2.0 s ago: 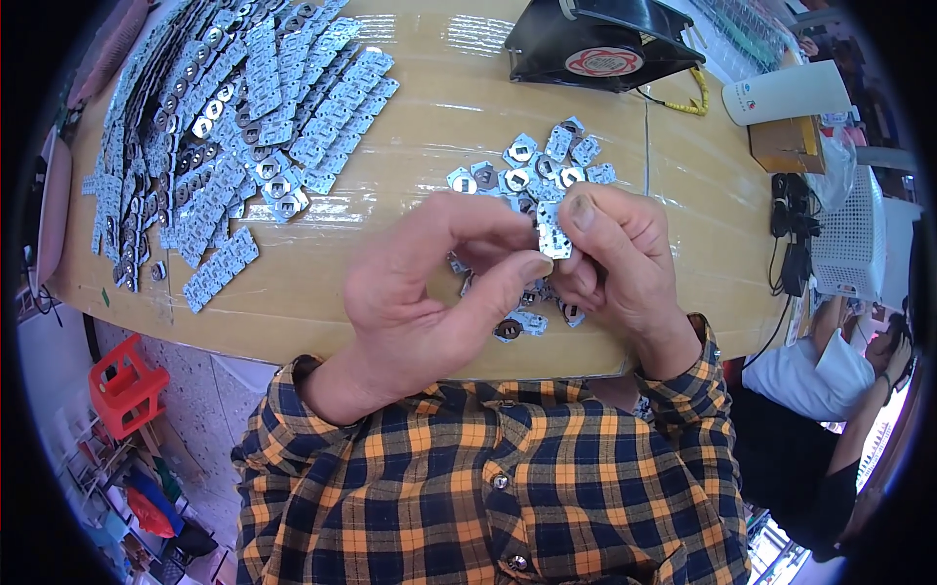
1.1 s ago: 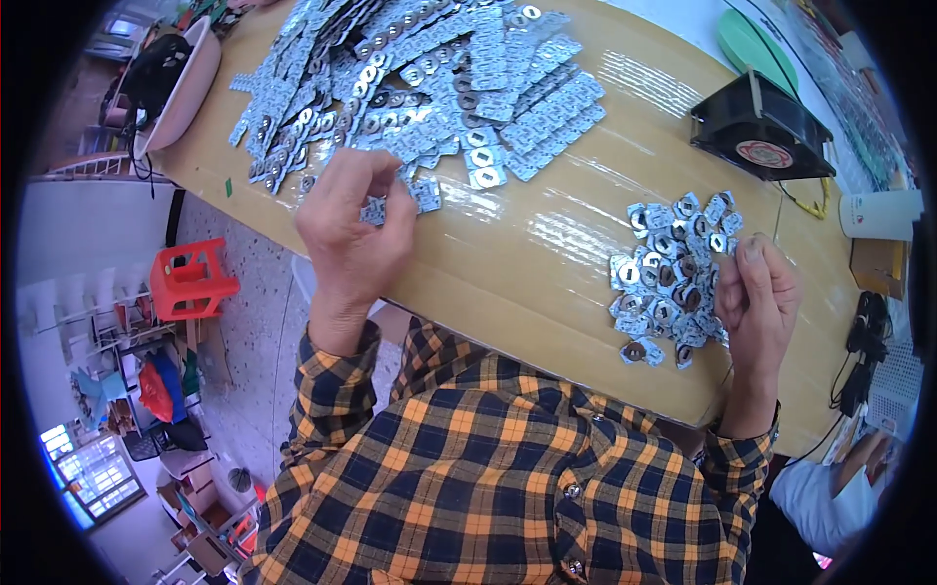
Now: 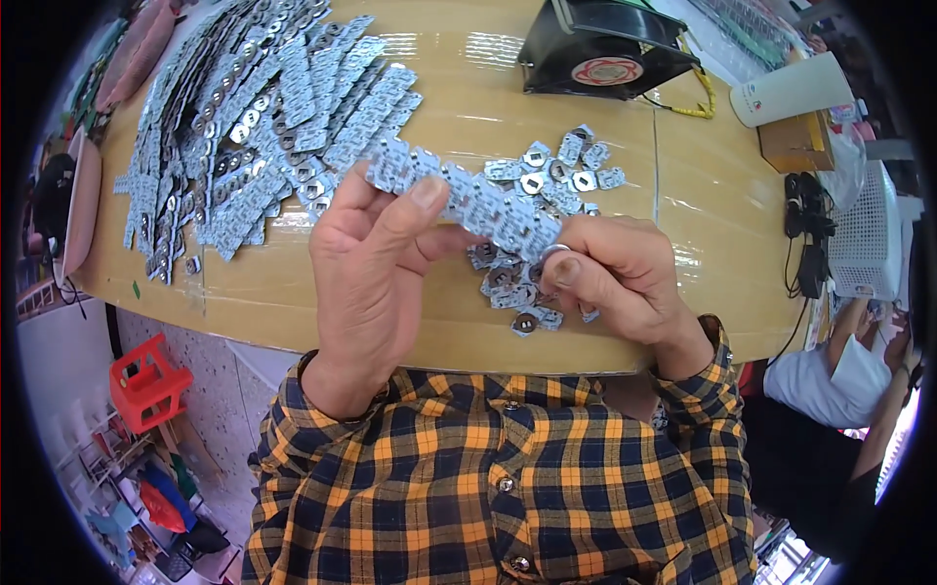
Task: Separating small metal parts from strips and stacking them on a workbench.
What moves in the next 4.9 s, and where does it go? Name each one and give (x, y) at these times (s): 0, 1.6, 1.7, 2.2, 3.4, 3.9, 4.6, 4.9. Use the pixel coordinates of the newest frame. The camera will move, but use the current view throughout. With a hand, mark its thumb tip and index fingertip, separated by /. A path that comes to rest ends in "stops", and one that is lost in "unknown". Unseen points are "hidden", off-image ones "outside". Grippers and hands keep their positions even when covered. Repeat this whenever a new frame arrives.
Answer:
strip of joined metal parts: (461, 197) (574, 108) (571, 107) (558, 89) (537, 110) (536, 138) (564, 120) (564, 117)
left hand: (425, 179)/(423, 154) (542, 120)/(564, 93) (541, 119)/(563, 91) (532, 105)/(549, 76) (537, 130)/(540, 123) (545, 144)/(549, 137) (548, 132)/(556, 108) (542, 130)/(554, 102)
right hand: (560, 262)/(561, 287) (602, 106)/(600, 142) (599, 107)/(595, 141) (591, 99)/(591, 131) (583, 136)/(600, 147) (574, 149)/(590, 162) (592, 116)/(585, 146) (588, 114)/(584, 145)

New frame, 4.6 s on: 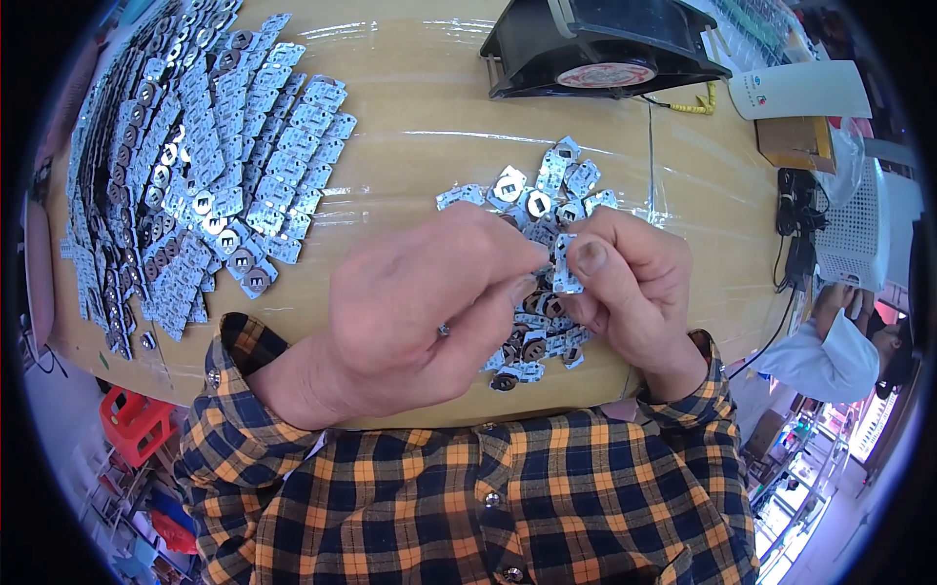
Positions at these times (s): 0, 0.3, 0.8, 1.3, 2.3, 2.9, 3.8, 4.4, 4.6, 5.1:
strip of joined metal parts: (539, 271) (540, 258) (525, 331) (513, 437) (563, 547) (555, 426) (543, 268) (501, 250) (518, 259) (512, 283)
left hand: (512, 280)/(527, 249) (503, 267)/(523, 244) (502, 350)/(527, 347) (499, 451)/(515, 476) (561, 554)/(575, 572) (567, 427)/(590, 443) (550, 277)/(570, 251) (522, 254)/(536, 214) (531, 267)/(545, 223) (545, 289)/(547, 254)
right hand: (583, 238)/(567, 280) (576, 226)/(565, 271) (586, 306)/(574, 347) (574, 398)/(569, 417) (634, 511)/(621, 510) (660, 359)/(631, 396) (658, 236)/(634, 281) (556, 326)/(568, 306) (587, 294)/(598, 281) (559, 300)/(576, 280)

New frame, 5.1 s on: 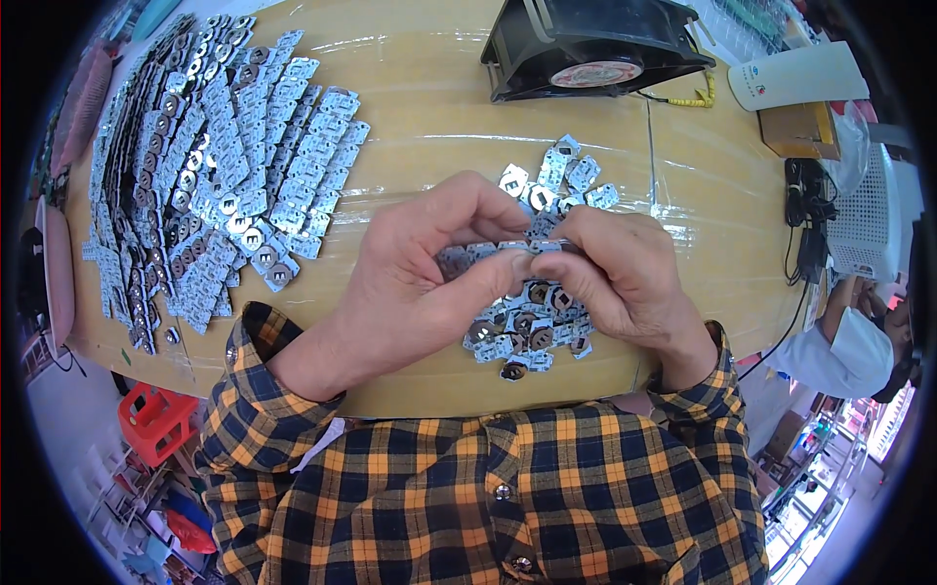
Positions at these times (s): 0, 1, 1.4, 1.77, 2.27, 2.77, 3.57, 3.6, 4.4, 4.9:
strip of joined metal parts: (498, 253) (523, 227) (527, 225) (526, 229) (497, 216) (506, 243) (525, 238) (524, 238) (519, 248) (479, 220)
left hand: (524, 255)/(527, 227) (505, 244)/(520, 206) (496, 234)/(512, 199) (498, 246)/(506, 219) (492, 231)/(509, 203) (505, 252)/(521, 224) (487, 239)/(506, 215) (487, 239)/(506, 214) (469, 253)/(492, 230) (473, 235)/(485, 210)
right hand: (541, 268)/(559, 252) (573, 197)/(562, 241) (566, 203)/(562, 249) (564, 196)/(562, 244) (552, 230)/(554, 240) (542, 259)/(552, 256) (555, 220)/(545, 258) (554, 220)/(544, 257) (536, 231)/(537, 254) (525, 237)/(532, 244)

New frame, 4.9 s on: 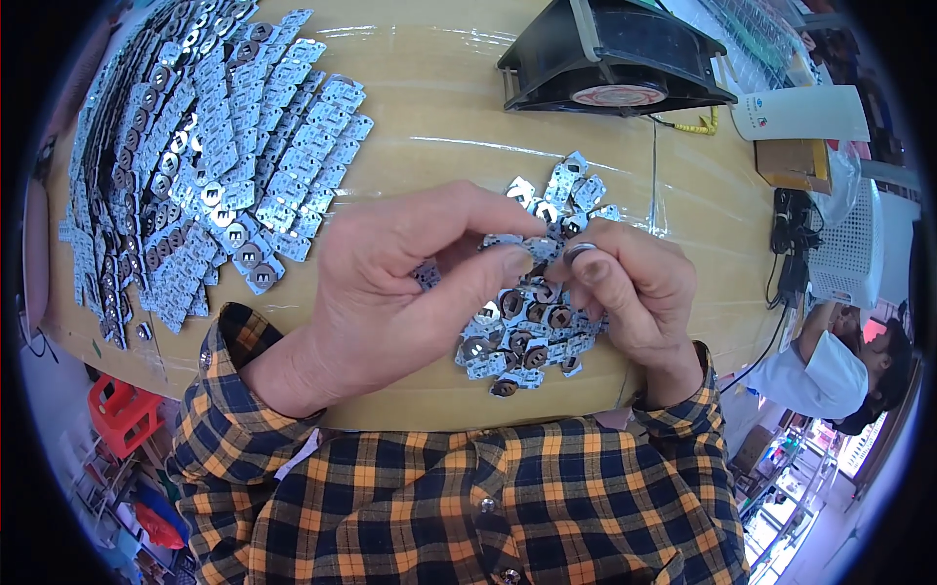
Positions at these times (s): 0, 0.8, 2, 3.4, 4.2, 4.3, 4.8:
strip of joined metal parts: (521, 249) (550, 272) (559, 261) (557, 276) (569, 290) (568, 271) hidden
left hand: (513, 264)/(528, 238) (529, 276)/(548, 240) (521, 266)/(546, 235) (528, 282)/(543, 255) (554, 299)/(556, 275) (548, 297)/(546, 257) (471, 335)/(435, 296)
right hand: (564, 270)/(567, 275) (560, 285)/(567, 280) (582, 249)/(575, 281) (562, 283)/(569, 282) (593, 269)/(571, 315) (597, 257)/(571, 305) (594, 243)/(571, 282)

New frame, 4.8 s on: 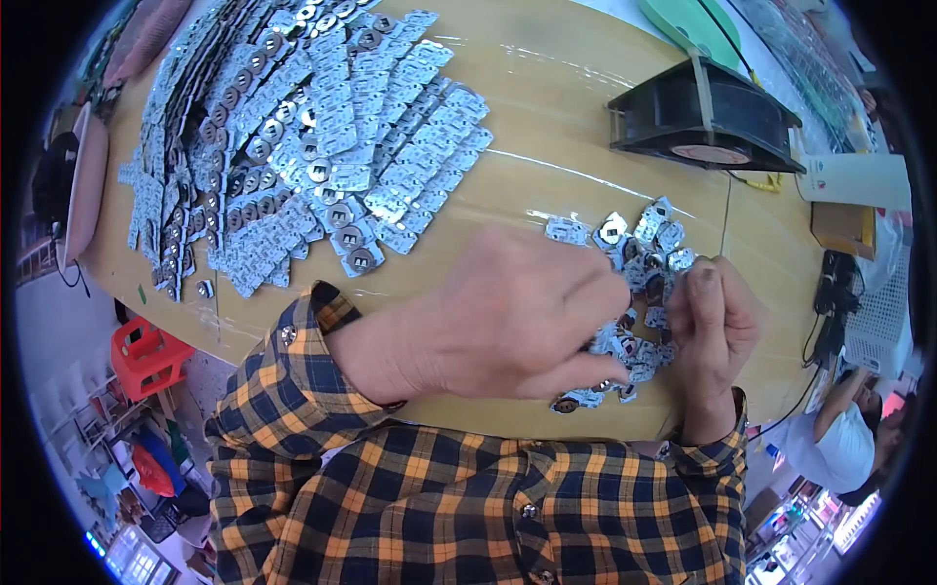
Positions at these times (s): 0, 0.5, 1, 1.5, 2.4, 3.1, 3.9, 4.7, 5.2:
strip of joined metal parts: (426, 152) (464, 130) (584, 320) (580, 316) (615, 290) (588, 268) (574, 296) (612, 290) (619, 284)
left hand: (606, 326)/(597, 289) (472, 157)/(459, 125) (655, 320)/(643, 321) (637, 330)/(625, 327) (640, 291)/(657, 276) (633, 275)/(647, 258) (660, 305)/(656, 277) (637, 280)/(666, 275) (640, 285)/(650, 274)
right hand: (696, 272)/(670, 300) (698, 273)/(674, 304) (692, 297)/(677, 319) (665, 332)/(665, 331) (683, 284)/(676, 311) (676, 285)/(672, 305) (694, 279)/(683, 321) (683, 282)/(668, 309) (685, 272)/(673, 308)

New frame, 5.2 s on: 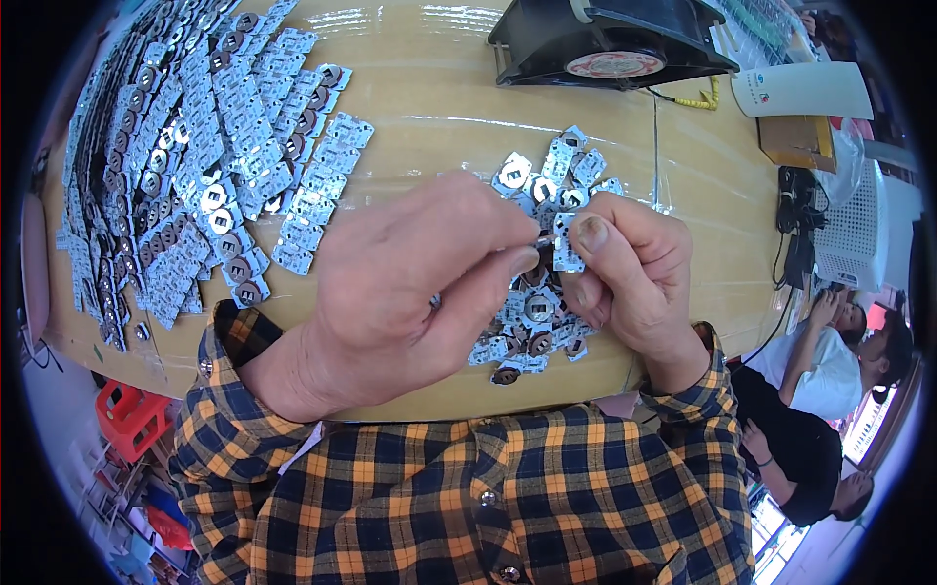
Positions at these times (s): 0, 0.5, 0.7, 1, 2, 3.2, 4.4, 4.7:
strip of joined metal parts: (536, 244) (498, 261) (491, 254) (499, 277) (539, 245) (496, 245) (535, 251) (512, 241)
left hand: (509, 251)/(517, 233) (508, 264)/(518, 239) (514, 263)/(522, 240) (515, 294)/(524, 271) (507, 255)/(531, 225) (507, 265)/(523, 236) (512, 266)/(526, 236) (511, 267)/(516, 229)
right hand: (586, 218)/(582, 270) (591, 236)/(584, 264) (581, 253)/(580, 270) (546, 294)/(559, 286) (587, 224)/(577, 271) (577, 248)/(577, 263) (577, 234)/(568, 281) (576, 235)/(577, 281)

